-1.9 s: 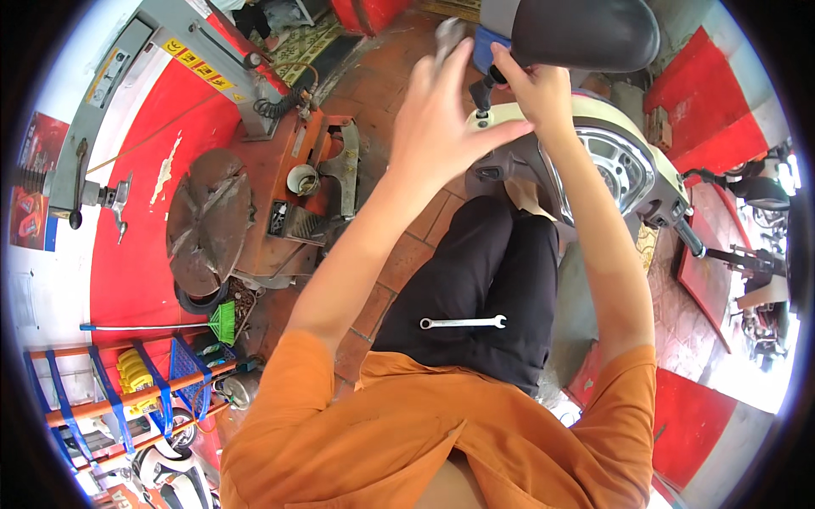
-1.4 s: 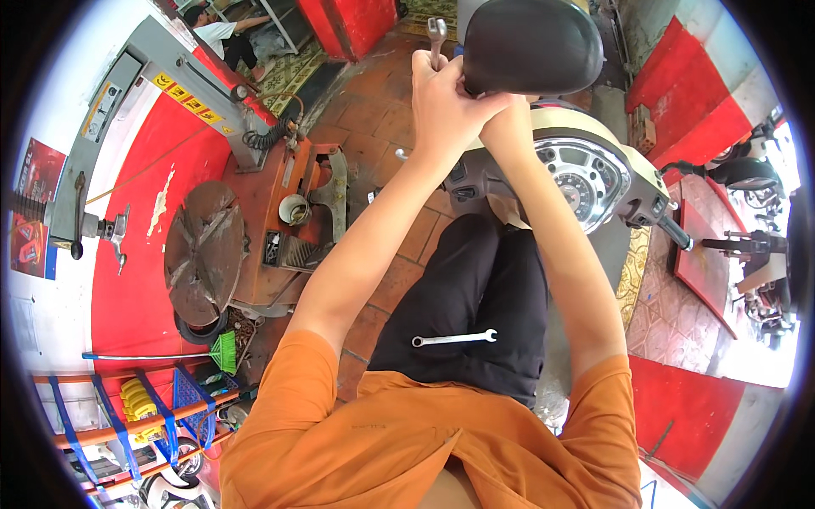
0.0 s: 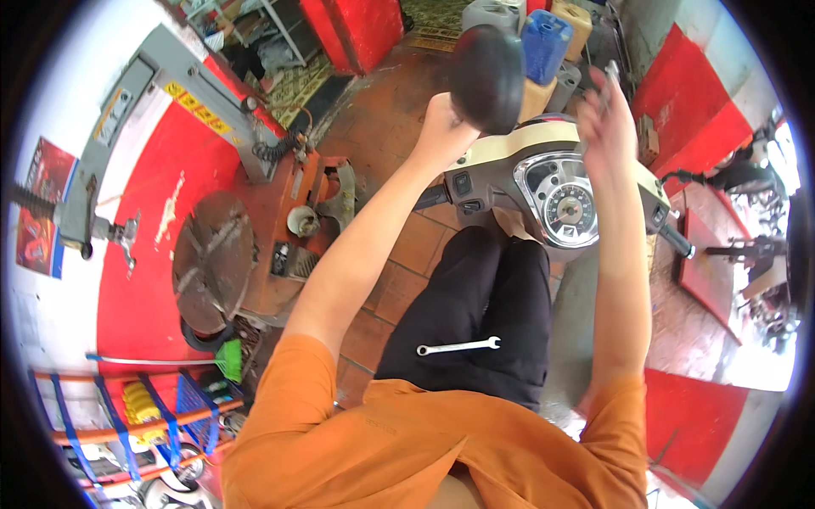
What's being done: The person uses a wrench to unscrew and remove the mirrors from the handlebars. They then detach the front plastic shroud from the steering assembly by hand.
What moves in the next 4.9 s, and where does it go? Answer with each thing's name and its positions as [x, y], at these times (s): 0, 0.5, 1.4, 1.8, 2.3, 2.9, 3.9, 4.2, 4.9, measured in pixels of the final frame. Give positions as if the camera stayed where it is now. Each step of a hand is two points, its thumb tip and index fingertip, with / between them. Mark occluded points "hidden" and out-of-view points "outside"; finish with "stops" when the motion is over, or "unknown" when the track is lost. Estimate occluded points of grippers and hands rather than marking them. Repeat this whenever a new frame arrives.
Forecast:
black rear-view mirror: [486, 79] [481, 74] [473, 65] [480, 77] [451, 78] [468, 88] [542, 83] [484, 65] [448, 102]
large silver wrench: [611, 76] [489, 355] [498, 158] [492, 157] [489, 156] [487, 156] [483, 162] [481, 161] [484, 166]
left hand: [491, 112]/[487, 113] [486, 82]/[479, 96] [489, 96]/[477, 98] [495, 103]/[484, 107] [481, 100]/[474, 109] [485, 100]/[478, 106] [520, 114]/[509, 115] [496, 95]/[483, 118] [424, 65]/[443, 82]
right hand: [609, 80]/[588, 72] [472, 381]/[470, 368] [515, 169]/[510, 158] [505, 168]/[507, 167] [493, 169]/[505, 175] [498, 164]/[506, 165] [496, 176]/[502, 180] stops

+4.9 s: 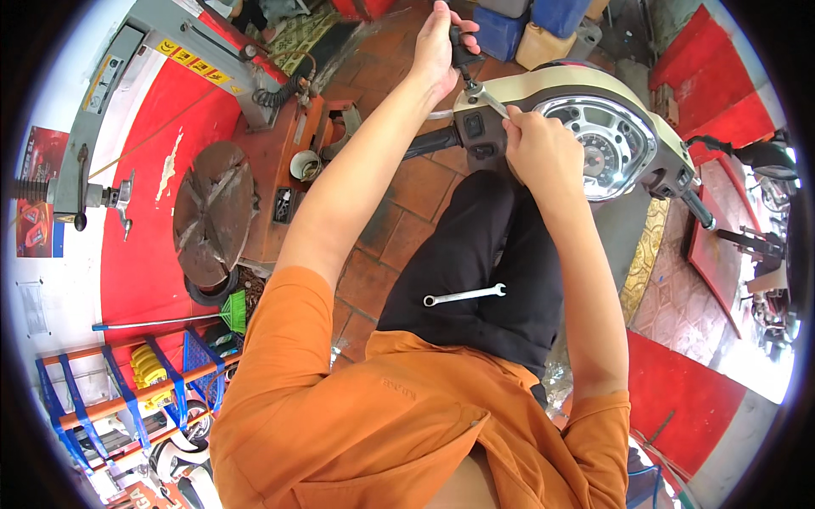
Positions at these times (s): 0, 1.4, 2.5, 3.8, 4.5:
black rear-view mirror: [458, 41] [329, 62] [574, 43] [462, 82] [346, 23]
large silver wrench: [498, 108] [494, 118] [495, 118] [495, 120] [488, 123]
left hand: [432, 3]/[453, 20] [411, 68]/[420, 67] [496, 57]/[490, 47] outside/[482, 20] [412, 51]/[417, 38]
right hand: [510, 120]/[514, 120] [508, 131]/[511, 129] [508, 130]/[510, 127] [507, 136]/[508, 130] [504, 140]/[502, 129]

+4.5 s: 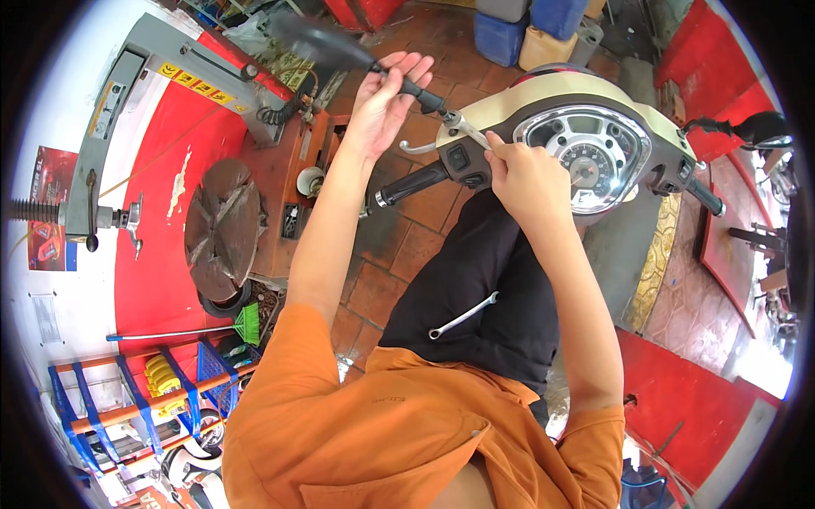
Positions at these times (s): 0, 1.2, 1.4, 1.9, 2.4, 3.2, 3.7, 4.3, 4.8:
black rear-view mirror: [329, 46] [464, 15] [459, 21] [347, 25] [304, 103] [390, 106] [407, 29] [306, 80] [408, 97]
left hand: [395, 69]/[401, 54] [464, 39]/[484, 68] [439, 32]/[461, 73] [401, 80]/[416, 71] [429, 96]/[403, 93] [451, 112]/[463, 69] [446, 66]/[423, 86] [440, 99]/[421, 95] [464, 97]/[439, 101]

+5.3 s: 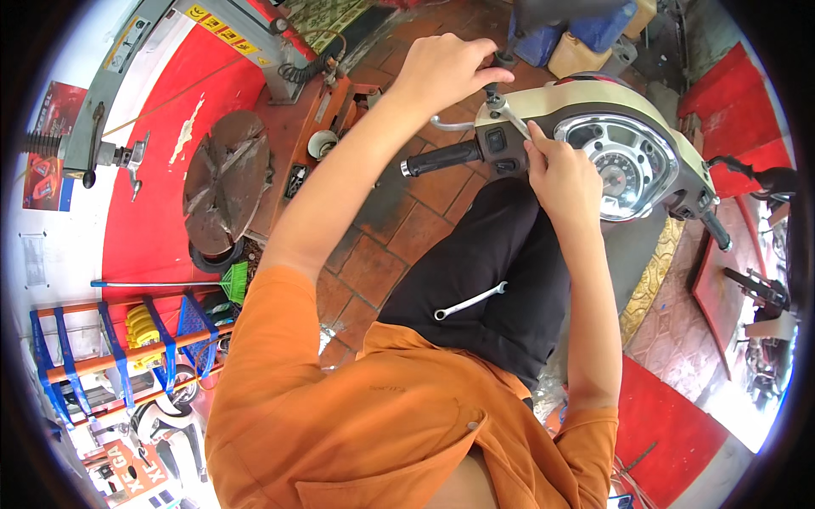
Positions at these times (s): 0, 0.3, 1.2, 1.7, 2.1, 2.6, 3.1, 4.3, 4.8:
black rear-view mirror: [560, 13] [416, 8] [586, 28] [385, 94] [468, 5] [382, 97] [363, 30] [429, 9] [418, 10]
left hand: [508, 77]/[485, 63] [484, 64]/[446, 80] [509, 68]/[504, 50] [471, 89]/[470, 80] [495, 44]/[478, 44] [490, 88]/[488, 64] [466, 54]/[472, 45] [468, 54]/[464, 49] [465, 59]/[469, 53]

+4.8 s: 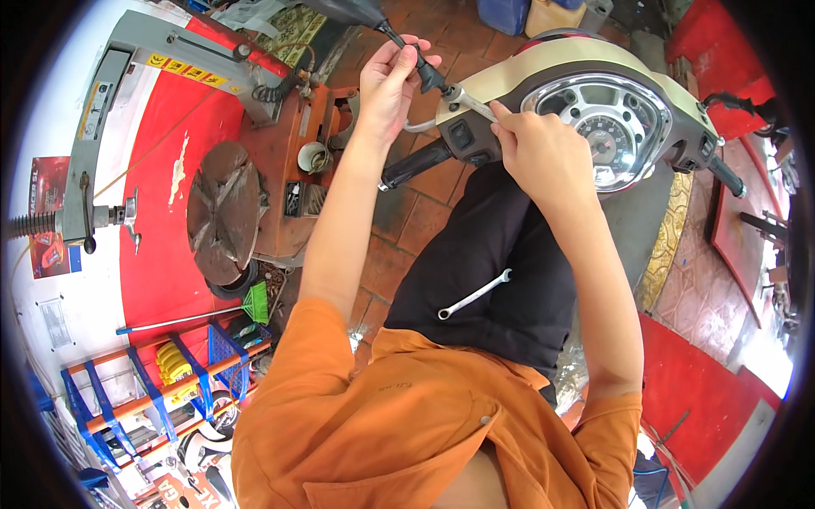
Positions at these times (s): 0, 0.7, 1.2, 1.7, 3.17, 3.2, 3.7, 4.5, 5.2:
black rear-view mirror: [349, 11] [293, 106] [305, 216] [301, 211] [270, 273] [269, 276] [220, 275] [334, 232] [325, 237]
large silver wrench: [480, 109] [478, 135] [483, 152] [489, 152] [490, 156] [489, 155] [492, 156] [484, 154] [514, 130]
left hand: [410, 48]/[416, 40] [333, 90]/[365, 67] [382, 130]/[392, 132] [237, 260]/[255, 161] [350, 266]/[298, 226] [354, 265]/[301, 228] [329, 287]/[292, 223] [408, 237]/[376, 193] [422, 231]/[385, 185]
right hand: [503, 125]/[502, 116] [504, 150]/[499, 138] [510, 165]/[503, 147] [514, 167]/[507, 148] [513, 170]/[507, 145] [514, 170]/[507, 145] [513, 172]/[507, 147] [511, 168]/[506, 144] [538, 140]/[529, 112]

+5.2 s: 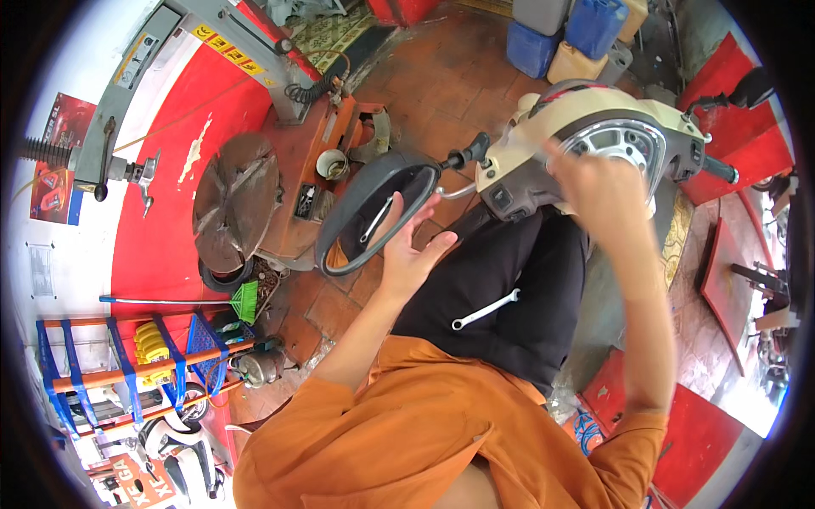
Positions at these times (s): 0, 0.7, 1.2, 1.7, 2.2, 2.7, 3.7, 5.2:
large silver wrench: [540, 155] [443, 302] [411, 254] hidden hidden hidden hidden hidden
small silver combination wrench: [486, 309] [486, 309] [498, 299] [572, 234] [529, 178] [516, 177] [513, 161] [510, 162]
left hand: [446, 236]/[415, 191] [429, 266]/[471, 292] [456, 250]/[431, 242] [483, 230]/[465, 211] [482, 231]/[463, 218] stops
right hand: [560, 166]/[554, 142] [473, 326]/[476, 299] [485, 305]/[505, 287] [578, 255]/[573, 239] [537, 185]/[540, 177] [524, 191]/[522, 174] [541, 170]/[521, 149] [533, 168]/[524, 147]

